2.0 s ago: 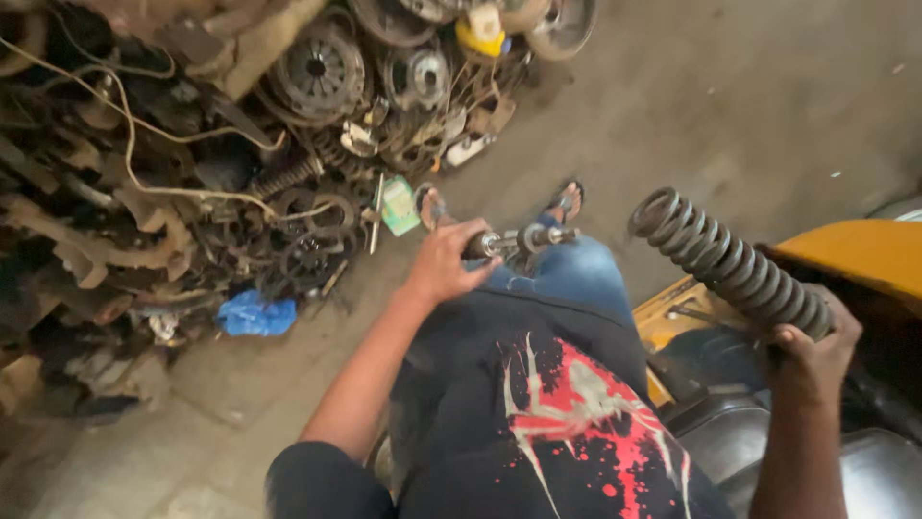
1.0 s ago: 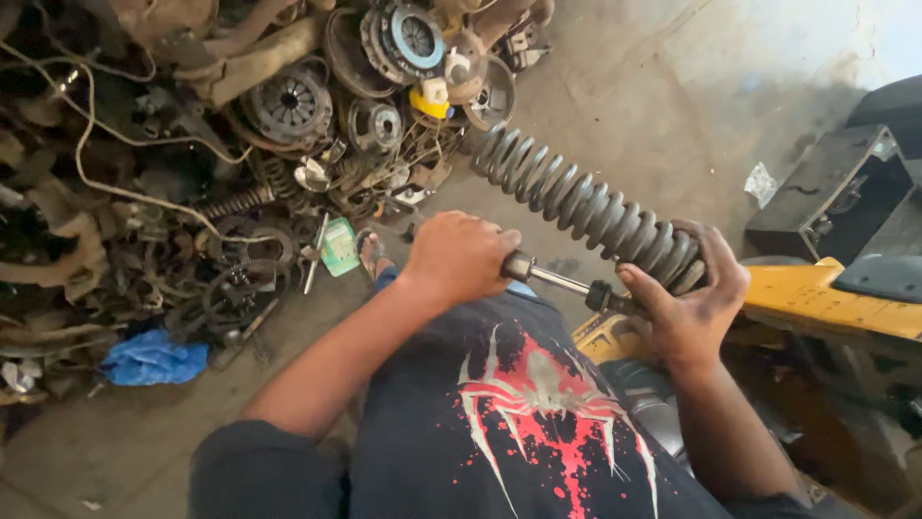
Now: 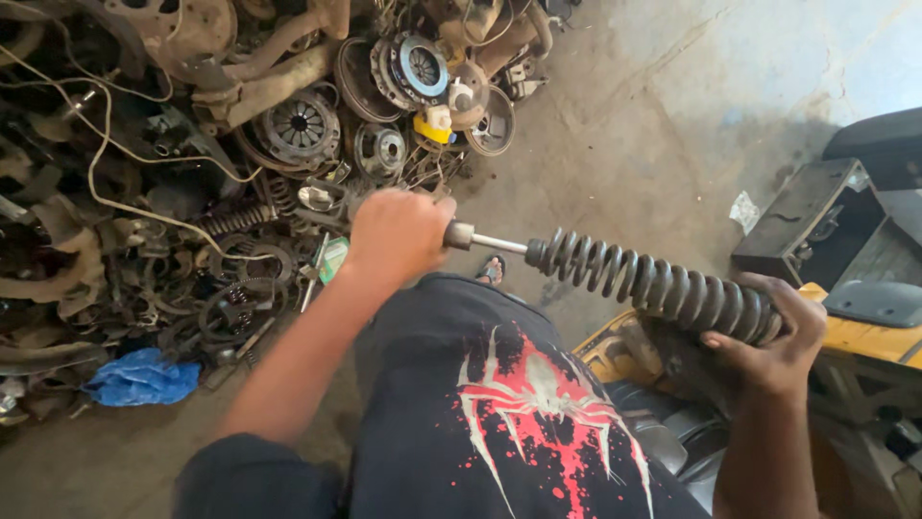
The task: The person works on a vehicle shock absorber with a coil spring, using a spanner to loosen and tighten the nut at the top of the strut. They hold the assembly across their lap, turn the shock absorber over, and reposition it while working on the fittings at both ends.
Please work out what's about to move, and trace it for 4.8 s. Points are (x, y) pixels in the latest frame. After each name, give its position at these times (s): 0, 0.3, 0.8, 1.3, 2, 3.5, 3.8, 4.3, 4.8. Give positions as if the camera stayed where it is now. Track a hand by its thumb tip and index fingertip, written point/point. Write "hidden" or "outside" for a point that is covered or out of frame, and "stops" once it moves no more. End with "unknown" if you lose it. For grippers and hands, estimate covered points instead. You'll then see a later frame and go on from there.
shock absorber strut with forked end: (464, 235) (492, 206) (659, 59) (767, 21) (708, 250) (505, 206) (505, 226) (493, 224) (485, 214)
grey coil spring: (660, 287) (657, 267) (628, 189) (668, 146) (656, 241) (517, 213) (515, 233) (507, 232) (501, 222)
steel ring spanner: hidden hidden (545, 234) (535, 222) hidden hidden hidden hidden (662, 251)
round metal washer cap: hidden hidden (619, 240) (616, 217) hidden (622, 257) (606, 267) (604, 269) (631, 269)
left hand: (439, 236)/(434, 224) (455, 196)/(453, 194) (677, 117)/(666, 99) (880, 151)/outside outside (428, 158)/(462, 167) (439, 184)/(467, 189) (418, 181)/(452, 183) (402, 170)/(436, 168)
right hand: (707, 335)/(743, 290) (720, 305)/(716, 257) (670, 229)/(632, 214) (671, 199)/(621, 195) (693, 266)/(653, 216) (584, 265)/(637, 221) (581, 285)/(620, 244) (589, 289)/(619, 248) (582, 282)/(611, 258)

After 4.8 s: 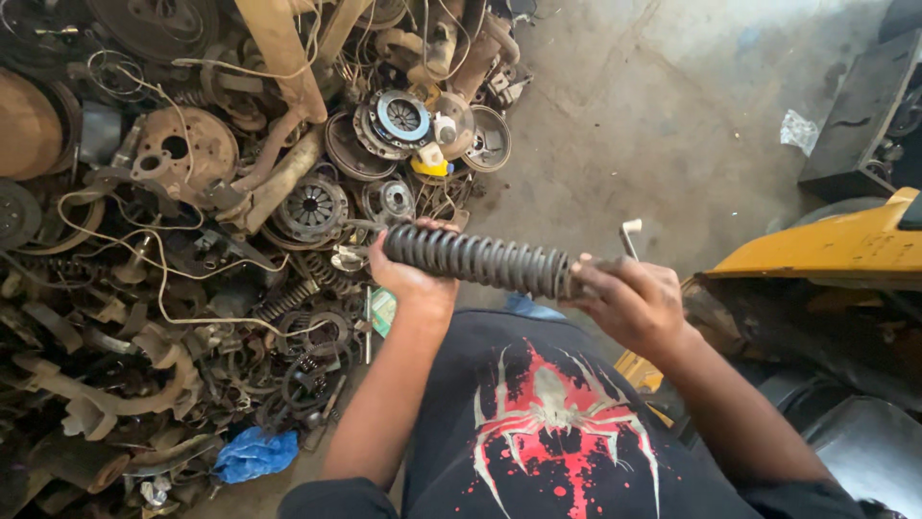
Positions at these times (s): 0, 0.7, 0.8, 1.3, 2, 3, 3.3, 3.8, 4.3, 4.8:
shock absorber strut with forked end: (458, 255) (448, 249) (448, 255) (464, 267) (479, 274) (479, 269) (485, 275) (477, 269) stops
grey coil spring: (475, 258) (463, 250) (461, 256) (473, 267) (490, 275) (490, 271) (496, 277) (488, 270) (480, 265) (483, 265)
steel ring spanner: (634, 245) (610, 277) (609, 283) (580, 269) hidden hidden (610, 313) (593, 316) (586, 311) (594, 291)
round metal washer cap: (610, 270) (652, 257) (674, 236) (607, 258) (583, 283) (647, 288) (625, 276) (606, 275) (598, 282) (578, 276)
left hand: (380, 235)/(409, 224) (376, 231)/(404, 224) (379, 236)/(407, 230) (393, 251)/(421, 244) (410, 255)/(440, 248) (410, 241)/(437, 240) (419, 246)/(445, 243) (405, 246)/(433, 242) (396, 244)/(423, 240) (395, 244)/(423, 241)
right hand: (567, 294)/(581, 267) (653, 219)/(642, 225) (683, 179)/(659, 212) (614, 195)/(603, 247) (595, 228)/(577, 258) (624, 307)/(636, 275) (606, 285)/(625, 272) (597, 276)/(590, 263) (596, 299)/(589, 259) (565, 301)/(586, 259)

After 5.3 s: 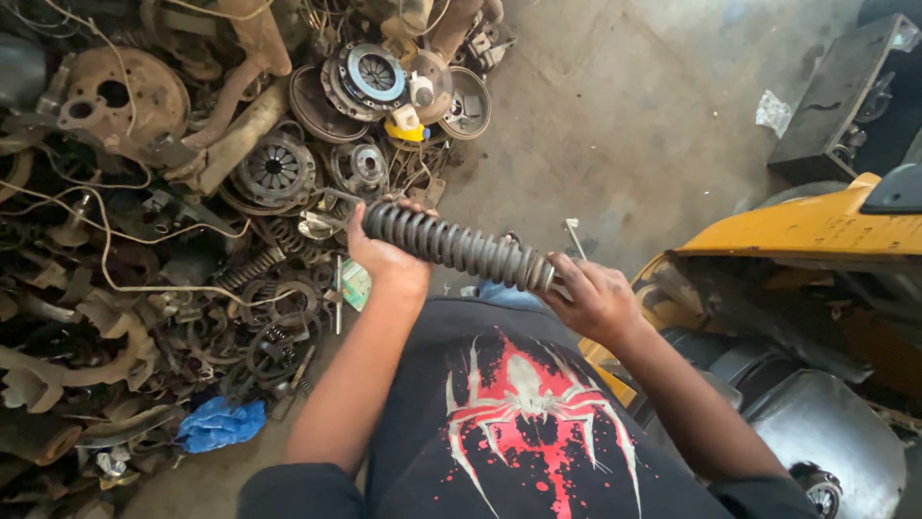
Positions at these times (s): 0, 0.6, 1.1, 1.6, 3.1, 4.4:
shock absorber strut with forked end: (438, 241) (439, 231) (421, 257) (530, 220) (638, 164) (643, 175)
grey coil spring: (454, 245) (448, 233) (418, 253) (530, 220) (638, 167) (644, 180)
steel ring spanner: (579, 245) (571, 264) (637, 300) (698, 414) (693, 443) (693, 443)
round metal washer cap: (552, 277) (536, 247) (449, 293) (539, 276) (669, 237) (673, 257)
dark strut top mount: hidden hidden hidden hidden (771, 219) (776, 247)
left hand: (355, 205)/(385, 200) (366, 206)/(396, 202) (403, 210)/(423, 219) (532, 167)/(548, 187) (620, 93)/(648, 115) (631, 97)/(654, 120)
right hand: (540, 289)/(554, 253) (605, 242)/(602, 216) (657, 296)/(668, 283) (745, 441)/(746, 437) (758, 227)/(779, 214) (771, 245)/(788, 249)

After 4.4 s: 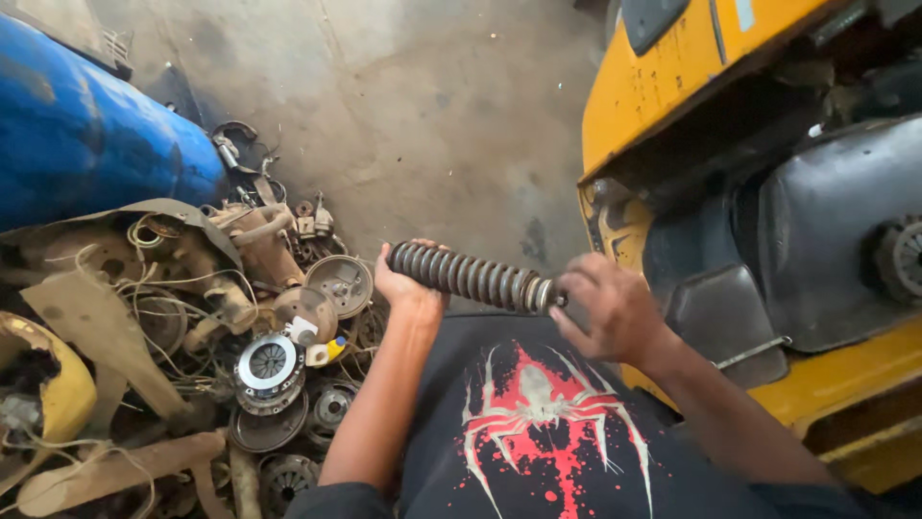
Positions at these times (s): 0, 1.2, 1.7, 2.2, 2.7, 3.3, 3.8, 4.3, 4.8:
shock absorber strut with forked end: (455, 274) (495, 287) (487, 289) (490, 291) (490, 293) (500, 289) (495, 287) (503, 290) (513, 294)
grey coil spring: (461, 275) (501, 288) (496, 291) (499, 293) (501, 295) (514, 292) (509, 289) (514, 293) (529, 300)
round metal washer cap: (545, 296) (598, 304) (594, 311) (597, 319) (597, 323) (617, 324) (612, 319) (618, 324) (632, 332)
dark strut top mount: (562, 300) hidden hidden hidden hidden hidden (639, 326) (649, 331) (646, 347)
left hand: (383, 245)/(412, 244) (406, 262)/(440, 258) (399, 264)/(433, 258) (400, 263)/(435, 256) (404, 264)/(439, 256) (407, 256)/(444, 247) (404, 256)/(439, 246) (410, 258)/(446, 249) (418, 261)/(453, 251)
right hand: (558, 303)/(571, 290) (630, 312)/(635, 316) (625, 330)/(635, 318) (633, 333)/(641, 326) (634, 338)/(641, 329) (638, 327)/(633, 315) (646, 333)/(647, 324) (645, 334)/(651, 329) (645, 336)/(637, 347)

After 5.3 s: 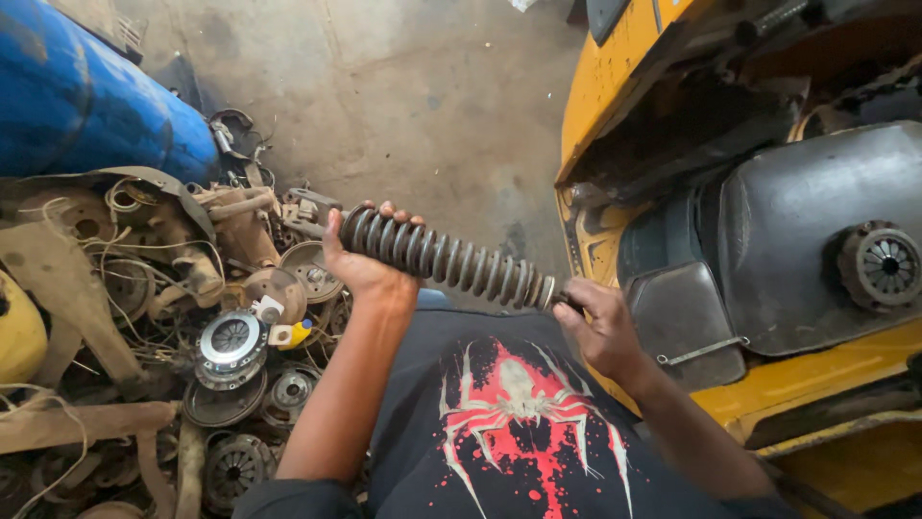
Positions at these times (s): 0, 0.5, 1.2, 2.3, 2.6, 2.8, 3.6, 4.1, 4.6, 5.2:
shock absorber strut with forked end: (424, 252) (425, 259) (393, 340) (262, 424) outside outside (350, 409) (313, 427) (342, 506) outside
grey coil spring: (439, 257) (439, 263) (443, 322) (303, 412) outside outside (367, 407) (326, 425) (352, 500) outside
round metal washer cap: (547, 293) (545, 300) hidden (423, 386) (415, 480) (447, 484) (453, 407) (398, 418) (407, 464) outside
left hand: (327, 214)/(366, 208) (331, 219)/(368, 214) (273, 375)/(357, 372) (130, 487)/(129, 430) outside outside (233, 480)/(266, 428) (235, 498)/(256, 424) outside outside
right hand: (559, 310)/(562, 300) (557, 306)/(563, 292) (482, 285)/(501, 301) (440, 364)/(438, 366) (437, 423)/(442, 446) (440, 470)/(465, 495) (482, 369)/(476, 383) (414, 391)/(418, 411) (415, 424)/(436, 445) outside

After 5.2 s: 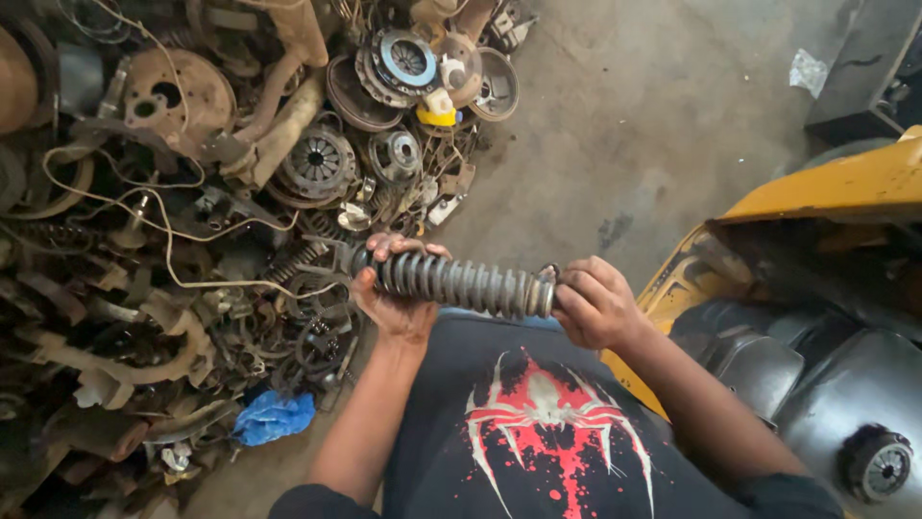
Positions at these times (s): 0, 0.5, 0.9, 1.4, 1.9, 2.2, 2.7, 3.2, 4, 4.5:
shock absorber strut with forked end: (444, 280) (457, 270) (459, 267) (489, 281) (448, 318) (449, 341) (447, 329) (450, 297) (453, 293) (499, 300)
grey coil spring: (455, 283) (469, 272) (472, 269) (504, 286) (501, 316) (490, 350) (498, 334) (492, 308) (500, 299) (526, 310)
round metal washer cap: (549, 296) (566, 295) (584, 293) (621, 326) (631, 321) (623, 393) (639, 359) (624, 341) (615, 320) (643, 356)
left hand: (372, 272)/(372, 248) (376, 260)/(375, 233) (376, 264)/(373, 233) (402, 268)/(398, 234) (398, 387)/(385, 351) (350, 372)/(344, 333) (370, 383)/(367, 345) (387, 341)/(382, 290) (424, 340)/(417, 285) (425, 299)/(427, 253)
right hand: (555, 307)/(558, 291) (576, 298)/(584, 283) (592, 273)/(592, 293) (621, 316)/(625, 307) (625, 304)/(608, 297) (611, 378)/(613, 353) (638, 332)/(627, 327) (621, 317)/(603, 334) (611, 294)/(596, 317) (635, 348)/(638, 328)

